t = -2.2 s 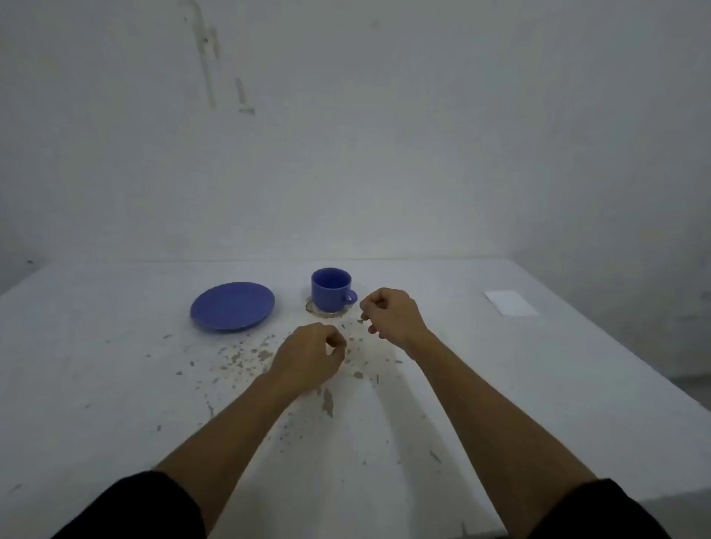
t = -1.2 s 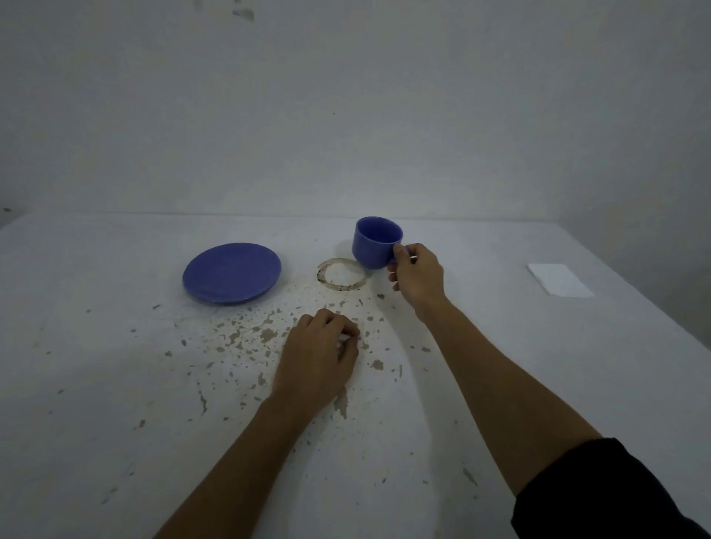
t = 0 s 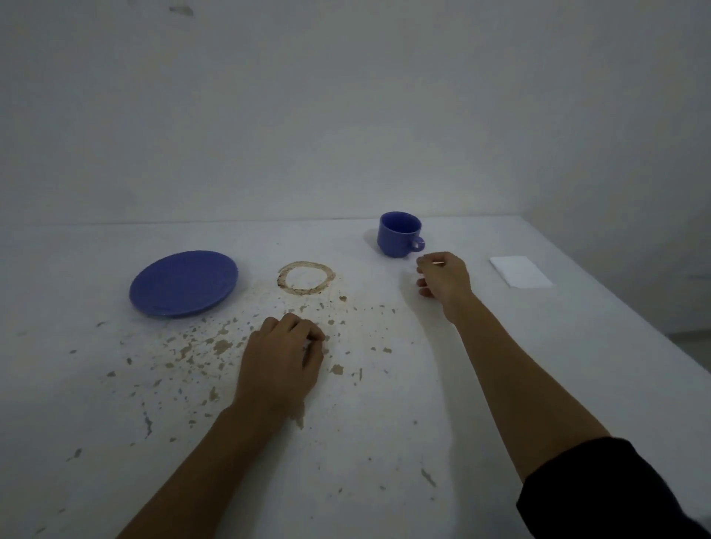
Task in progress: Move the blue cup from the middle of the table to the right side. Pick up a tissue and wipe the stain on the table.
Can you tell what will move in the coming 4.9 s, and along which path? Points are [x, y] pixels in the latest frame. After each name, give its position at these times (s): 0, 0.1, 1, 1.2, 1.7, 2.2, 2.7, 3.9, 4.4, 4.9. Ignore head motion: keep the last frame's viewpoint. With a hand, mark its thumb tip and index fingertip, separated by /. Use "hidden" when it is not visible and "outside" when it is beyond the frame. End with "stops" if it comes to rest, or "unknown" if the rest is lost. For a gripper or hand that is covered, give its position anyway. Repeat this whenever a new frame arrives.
white tissue: [521, 271] [521, 271] [521, 271] [514, 273] [454, 275] [314, 324] [358, 242] [328, 278] [325, 279] [309, 285]
left hand: [319, 336]/[318, 328] [349, 339]/[348, 334] [481, 336]/[477, 338] [479, 341]/[479, 341] [428, 300]/[420, 284] [298, 316]/[291, 307] [291, 329]/[288, 316] stops
right hand: [423, 257]/[429, 259] [439, 269]/[441, 268] [522, 276]/[514, 277] [514, 283]/[518, 282] [464, 285]/[458, 289] [333, 300]/[327, 307] [362, 248]/[362, 244] [331, 299]/[333, 275] [326, 298]/[327, 274] [321, 302]/[321, 279]

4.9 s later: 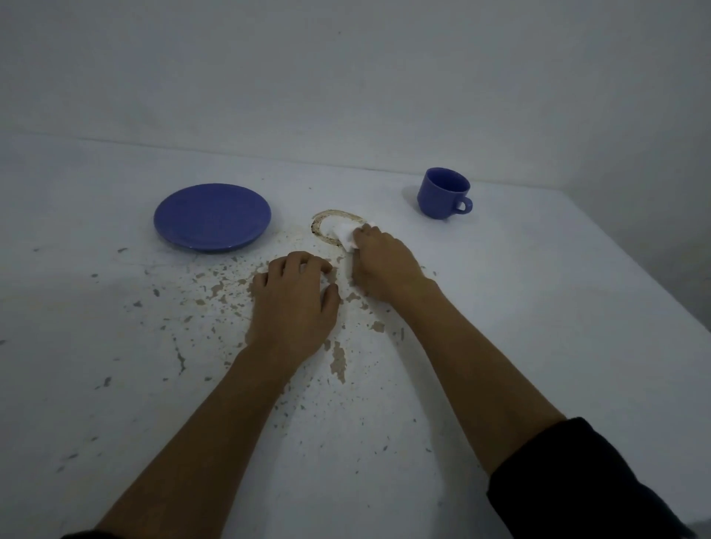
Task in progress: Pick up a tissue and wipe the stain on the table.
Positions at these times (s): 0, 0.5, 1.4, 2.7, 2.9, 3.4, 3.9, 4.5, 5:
white tissue: [351, 235] [346, 249] [359, 231] [348, 217] [354, 208] [384, 183] [341, 213] [348, 194] [329, 221]
right hand: [360, 255]/[359, 231] [364, 269]/[345, 242] [371, 255]/[360, 230] [371, 238]/[350, 212] [368, 224]/[354, 205] [400, 196]/[385, 176] [360, 216]/[344, 201] [365, 201]/[346, 202] [344, 217]/[328, 214]

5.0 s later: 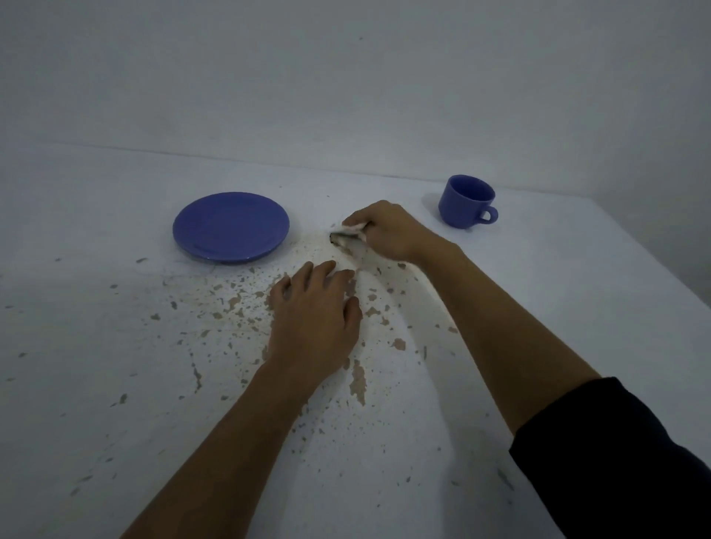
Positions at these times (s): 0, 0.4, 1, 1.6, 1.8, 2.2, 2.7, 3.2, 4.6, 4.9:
white tissue: [348, 231] [334, 233] [366, 204] [359, 199] [334, 233] [357, 229] [358, 235] [359, 228] [337, 248] [349, 244]
right hand: [363, 228]/[347, 223] [343, 236]/[332, 227] [379, 203]/[360, 195] [373, 201]/[354, 193] [345, 235]/[326, 224] [368, 219]/[363, 214] [367, 229]/[374, 216] [369, 222]/[371, 222] [355, 248]/[341, 245] [364, 246]/[349, 241]

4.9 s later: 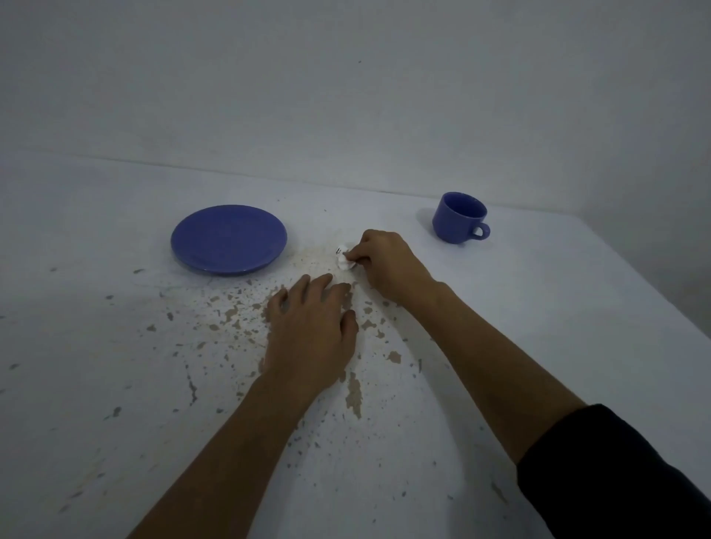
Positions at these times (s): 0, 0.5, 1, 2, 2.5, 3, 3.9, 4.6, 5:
white tissue: [345, 258] [351, 271] [359, 261] [363, 260] [350, 273] [369, 276] [379, 313] [522, 367] outside
left hand: [347, 309]/[343, 284] [349, 308]/[344, 281] [350, 308]/[346, 280] [351, 308]/[346, 284] [351, 308]/[335, 272] [349, 306]/[333, 273] [364, 306]/[360, 275] [495, 374]/[490, 369] outside
right hand: [361, 260]/[346, 254] [367, 274]/[353, 265] [374, 263]/[361, 251] [377, 262]/[364, 254] [366, 268]/[353, 263] [386, 269]/[372, 259] [375, 293]/[370, 281] [504, 346]/[501, 333] outside

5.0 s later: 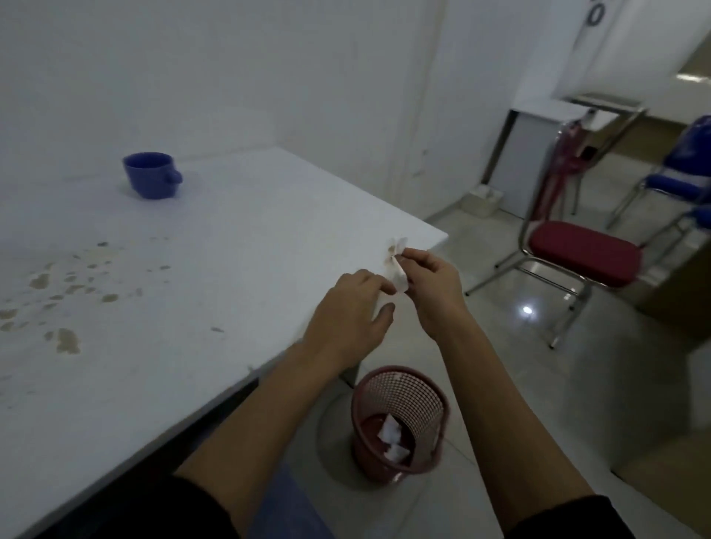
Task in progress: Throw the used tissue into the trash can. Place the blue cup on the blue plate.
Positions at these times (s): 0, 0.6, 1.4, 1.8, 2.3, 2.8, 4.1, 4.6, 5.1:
white tissue: [396, 264] [424, 372] [397, 447] hidden hidden hidden hidden hidden hidden
blue plate: outside outside outside outside outside outside [16, 237] stops
left hand: [394, 303]/[394, 286] [386, 345]/[387, 303] [348, 298]/[351, 297] [81, 290]/[93, 290] outside outside [134, 261]/[139, 261] stops
right hand: [397, 262]/[395, 257] [430, 362]/[431, 358] [375, 283]/[366, 294] [137, 281]/[123, 280] outside outside [149, 219]/[147, 221] [169, 169]/[181, 179] [171, 171]/[170, 181]

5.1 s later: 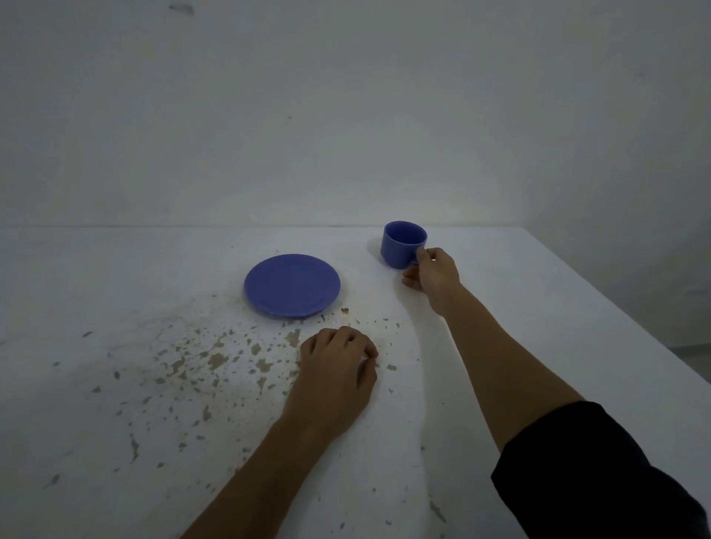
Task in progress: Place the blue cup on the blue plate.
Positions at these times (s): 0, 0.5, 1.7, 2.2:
blue cup: [403, 244] [327, 253] [293, 271] [295, 270]
left hand: [370, 357]/[373, 355] [289, 356]/[289, 340] [265, 351]/[264, 340] [265, 351]/[264, 339]
right hand: [423, 251]/[417, 257] [362, 263]/[351, 266] [331, 264]/[321, 274] [333, 264]/[324, 268]

